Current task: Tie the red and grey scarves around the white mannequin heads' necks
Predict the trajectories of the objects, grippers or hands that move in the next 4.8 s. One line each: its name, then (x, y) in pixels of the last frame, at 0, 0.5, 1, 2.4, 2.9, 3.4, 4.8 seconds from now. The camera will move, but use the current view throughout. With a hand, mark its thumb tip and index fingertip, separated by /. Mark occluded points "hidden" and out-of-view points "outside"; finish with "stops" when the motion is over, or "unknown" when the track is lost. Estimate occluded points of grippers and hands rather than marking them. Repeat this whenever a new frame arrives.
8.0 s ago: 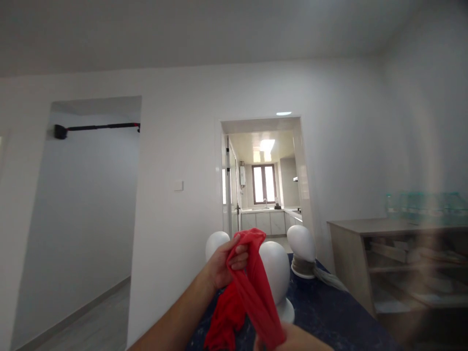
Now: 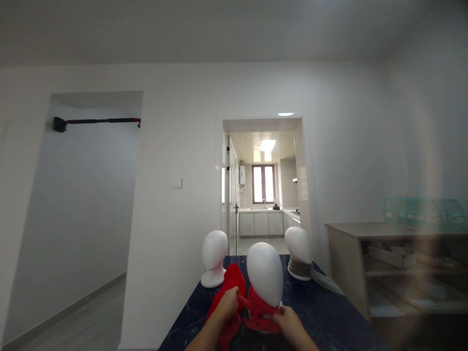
coral red scarf: (260, 311) (261, 315) (262, 316) (262, 320) (264, 322) (264, 320) hidden
left hand: (242, 302)/(244, 302) (241, 322)/(245, 319) (264, 342)/(268, 321) unknown
right hand: (270, 317)/(270, 318) (272, 311)/(279, 315) (272, 311)/(274, 297) (274, 321)/(255, 305) (275, 330)/(257, 308) (266, 321)/(270, 291) unknown

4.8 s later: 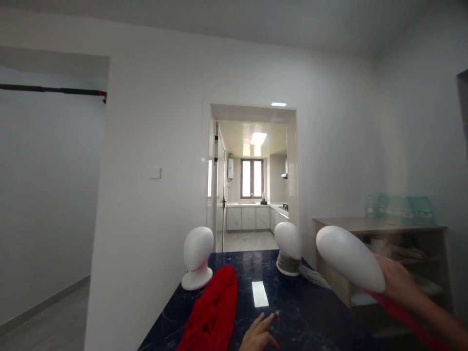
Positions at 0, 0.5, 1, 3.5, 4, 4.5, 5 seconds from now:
bright red scarf: (213, 310) (213, 310) (213, 310) hidden (214, 329) outside (272, 248)
left hand: outside/(278, 350) outside/(275, 350) outside/(270, 335) unknown

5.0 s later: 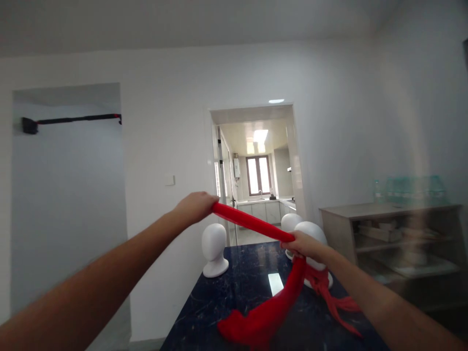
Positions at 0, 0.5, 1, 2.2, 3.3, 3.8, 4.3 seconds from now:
bright red scarf: (271, 232) (287, 221) (276, 314) (279, 291) hidden hidden hidden
white mannequin head: (214, 247) (214, 247) (214, 247) (213, 246) (255, 267) (262, 272) (263, 270)
left hand: (211, 208)/(212, 210) (199, 199)/(203, 198) (227, 286)/(230, 277) (220, 263)/(206, 262) (269, 290)/(259, 282) (275, 298)/(258, 286) (270, 312)/(245, 287)
right hand: (282, 246)/(284, 247) (317, 236)/(317, 238) (338, 323)/(330, 320) (269, 294)/(269, 296) unknown

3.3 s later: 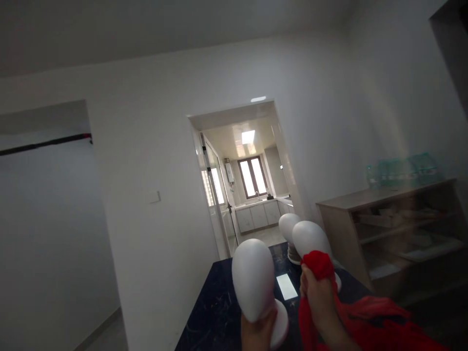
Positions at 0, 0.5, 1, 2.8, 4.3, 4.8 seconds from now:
bright red scarf: hidden hidden hidden (273, 331) (240, 310) (268, 336)
white mannequin head: (254, 283) (263, 290) (263, 285) (259, 288) (259, 288) (263, 295)
left hand: (273, 309)/(261, 300) (281, 317)/(260, 305) (277, 336)/(247, 308) (231, 327)/(247, 319) (233, 314)/(236, 307) (269, 339)/(277, 328)

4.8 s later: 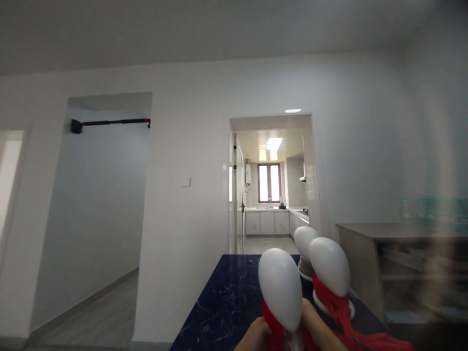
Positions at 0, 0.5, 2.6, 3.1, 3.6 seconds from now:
white mannequin head: (281, 291) (277, 286) (273, 283) stops
left hand: (277, 333)/(285, 327) (271, 326)/(282, 314) unknown

